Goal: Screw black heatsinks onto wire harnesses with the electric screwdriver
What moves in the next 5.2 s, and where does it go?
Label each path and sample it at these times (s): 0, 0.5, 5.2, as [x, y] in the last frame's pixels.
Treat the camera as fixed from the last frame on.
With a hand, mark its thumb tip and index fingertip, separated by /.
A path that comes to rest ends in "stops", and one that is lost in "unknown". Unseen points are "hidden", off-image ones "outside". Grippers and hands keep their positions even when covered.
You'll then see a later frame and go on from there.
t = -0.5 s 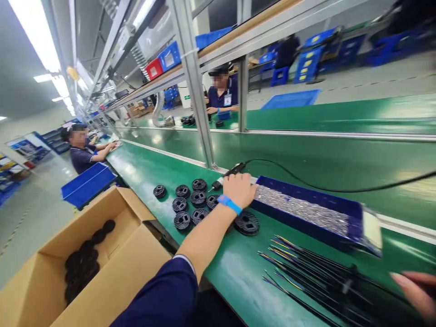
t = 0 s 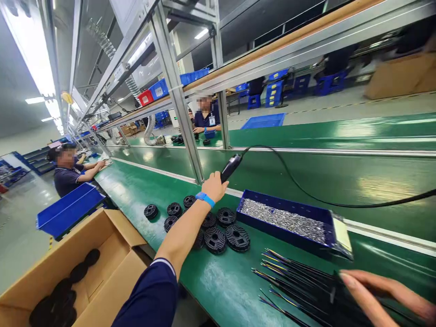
black round finned heatsink: [237, 238] [237, 238] [269, 299]
black electric screwdriver: [228, 170] outside outside
left hand: [229, 183]/[222, 177] outside/[376, 259] [274, 322]/[262, 276]

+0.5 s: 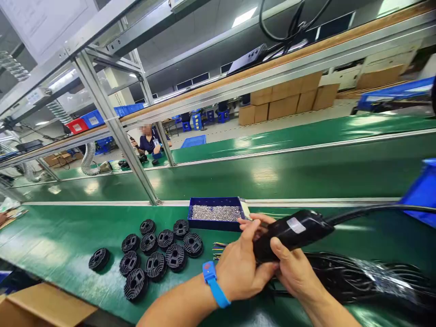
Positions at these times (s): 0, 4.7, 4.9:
black round finned heatsink: [193, 244] [220, 291] [234, 300]
black electric screwdriver: [286, 235] outside outside
left hand: [279, 272]/[257, 224] [231, 313]/[213, 274] [242, 312]/[231, 294]
right hand: [274, 236]/[253, 214] outside/[329, 318] outside/[319, 311]

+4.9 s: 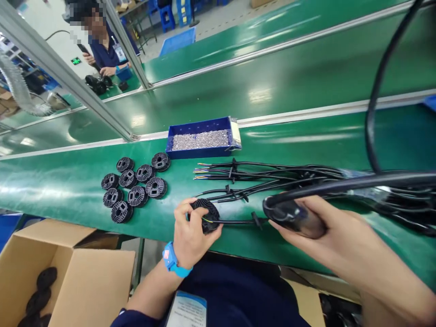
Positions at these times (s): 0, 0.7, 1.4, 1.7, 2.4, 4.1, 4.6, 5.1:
black round finned heatsink: [205, 216] [191, 214] [190, 215] [212, 224] [247, 222] [239, 229] [239, 222] [249, 225]
black electric screwdriver: [294, 216] [294, 214] [294, 209] [282, 200] [273, 206] hidden hidden [278, 200]
black wire harness: [249, 223] [246, 221] [247, 220] [247, 215] [268, 230] hidden hidden hidden
left hand: [213, 217]/[204, 209] [201, 214]/[198, 219] [200, 214]/[198, 217] [233, 229]/[216, 220] [254, 237]/[237, 211] [231, 231]/[238, 216] [247, 238]/[247, 216] [249, 239]/[251, 222]
right hand: [280, 225]/[280, 207] [279, 221]/[278, 204] [275, 220]/[276, 197] [271, 206]/[268, 189] [274, 215]/[265, 193] unknown

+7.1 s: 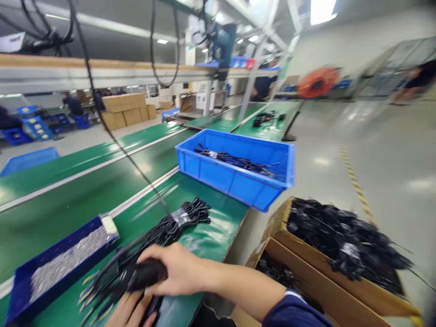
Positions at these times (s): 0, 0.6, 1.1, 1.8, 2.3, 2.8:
black round finned heatsink: [148, 309] [143, 292] [138, 292] stops
black electric screwdriver: [142, 275] [138, 221] [136, 221] [139, 226] [139, 226] [140, 221]
left hand: [148, 305]/[155, 285] [155, 319]/[154, 289] [152, 310]/[151, 288] [90, 254]/[89, 252] [83, 247]/[84, 245] [137, 282]/[142, 279]
right hand: [146, 290]/[140, 261] [127, 247]/[125, 227] [122, 239]/[124, 224] [124, 246]/[126, 232] stops

